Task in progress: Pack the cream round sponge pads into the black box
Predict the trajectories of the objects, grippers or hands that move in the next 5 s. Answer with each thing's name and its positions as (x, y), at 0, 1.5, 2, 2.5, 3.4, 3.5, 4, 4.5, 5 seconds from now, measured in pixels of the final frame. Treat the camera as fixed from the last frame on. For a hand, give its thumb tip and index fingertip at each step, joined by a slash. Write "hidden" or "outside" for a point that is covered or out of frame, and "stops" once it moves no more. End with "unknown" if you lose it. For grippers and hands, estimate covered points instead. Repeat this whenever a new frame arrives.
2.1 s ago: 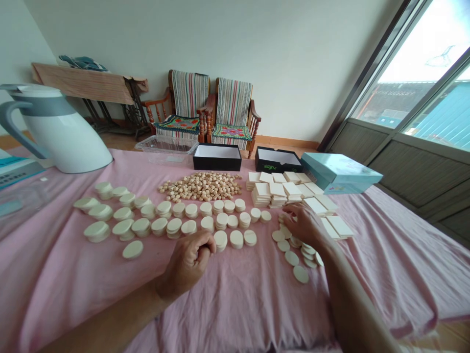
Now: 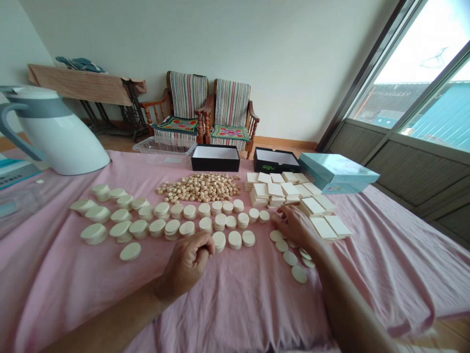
cream round sponge pad: (276, 235) (276, 235) (273, 245) (270, 246) (202, 228) (202, 228) (202, 228) (202, 228) hidden
cream round sponge pad: (281, 245) (281, 245) (281, 245) (281, 245) (281, 245) (281, 245) (281, 245) (278, 242) (235, 216)
right hand: (277, 218)/(277, 213) (276, 229)/(277, 226) (279, 252)/(269, 246) (276, 250)/(269, 245) (235, 224)/(225, 211) (235, 219)/(227, 206) (290, 249)/(285, 246) (277, 244)/(277, 241) (240, 221)/(231, 210)

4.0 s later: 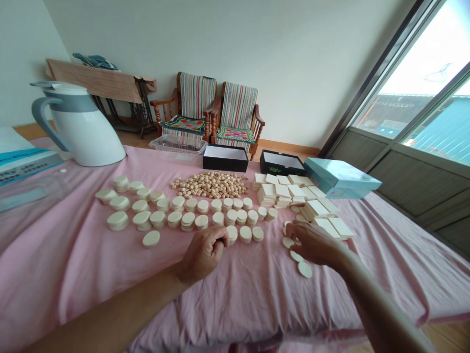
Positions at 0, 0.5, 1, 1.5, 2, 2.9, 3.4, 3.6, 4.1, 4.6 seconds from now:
cream round sponge pad: (289, 242) (284, 238) (246, 212) (242, 212) stops
right hand: (296, 245)/(291, 242) (284, 240)/(284, 237) (250, 217)/(242, 206) (246, 218)/(239, 210) (243, 218)/(239, 208) (298, 216)/(293, 215) (304, 211)/(296, 212) (307, 218)/(303, 223) (304, 222)/(293, 222) (292, 222)/(292, 215)

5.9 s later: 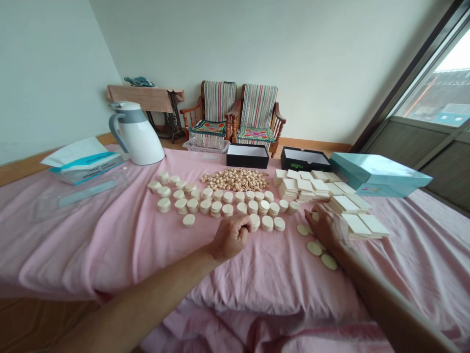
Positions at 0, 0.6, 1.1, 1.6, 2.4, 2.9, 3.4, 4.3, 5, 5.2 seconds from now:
left hand: (241, 230)/(249, 236) (227, 229)/(234, 234) (228, 227)/(234, 233) (228, 227)/(235, 234) (342, 276)/(352, 271) (341, 246)/(342, 244) (325, 283)/(330, 265) (304, 281)/(304, 275) (297, 276)/(304, 277) (292, 261)/(294, 265)
right hand: (308, 211)/(314, 216) (305, 203)/(309, 208) (312, 197)/(307, 202) (308, 213)/(308, 209) (364, 194)/(356, 193) (356, 195)/(349, 195) (330, 212)/(323, 210) (321, 245)/(315, 242) (314, 212)/(313, 209) (315, 215)/(316, 215)

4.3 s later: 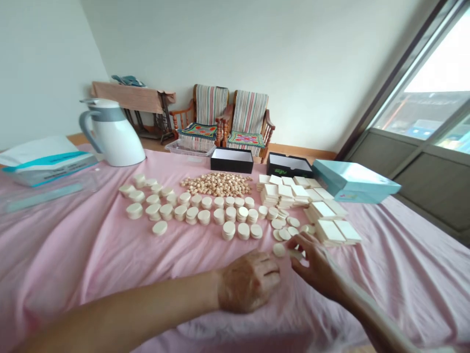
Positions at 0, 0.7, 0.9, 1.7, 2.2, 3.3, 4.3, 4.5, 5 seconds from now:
cream round sponge pad: hidden (293, 220) (294, 221) (231, 197) (226, 191) (240, 200) stops
cream round sponge pad: hidden hidden hidden hidden hidden (277, 222) (260, 204) (251, 198) (250, 200)
left hand: (277, 295)/(278, 288) (270, 290)/(277, 291) (265, 273)/(267, 278) (252, 262)/(254, 262) (251, 263)/(255, 261) (253, 257)/(257, 261) stops
right hand: (297, 255)/(291, 252) (294, 219)/(293, 216) (295, 222)/(296, 222) (234, 200)/(228, 196) (226, 195)/(222, 190) (282, 223)/(285, 224) (263, 207)/(262, 203) (255, 201)/(249, 197) (279, 211)/(273, 202)

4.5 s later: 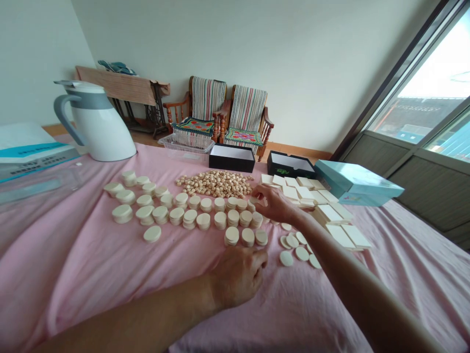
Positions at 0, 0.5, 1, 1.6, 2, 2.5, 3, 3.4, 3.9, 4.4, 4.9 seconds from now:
cream round sponge pad: hidden hidden hidden hidden hidden hidden (290, 219) (289, 224) (289, 224) (274, 225) (263, 232)
right hand: (259, 203)/(253, 199) (285, 215)/(279, 205) (276, 221)/(272, 209) (291, 214)/(291, 216) (291, 215)/(291, 213) (286, 221)/(283, 212) (289, 223)/(284, 217) (290, 226)/(284, 216) (292, 227)/(288, 221) (282, 231)/(268, 219) (285, 226)/(268, 216)

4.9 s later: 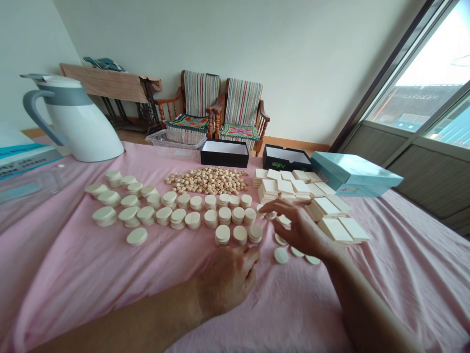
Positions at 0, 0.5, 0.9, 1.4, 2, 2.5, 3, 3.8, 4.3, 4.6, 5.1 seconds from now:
right hand: (278, 222)/(260, 213) (284, 222)/(278, 214) (288, 220)/(281, 211) (294, 218)/(294, 221) (285, 213)/(285, 211) (283, 218)/(281, 215) (282, 216)/(281, 213) (286, 222)/(278, 213) (284, 217)/(278, 208) (288, 218)/(283, 209) (295, 240)/(282, 234)

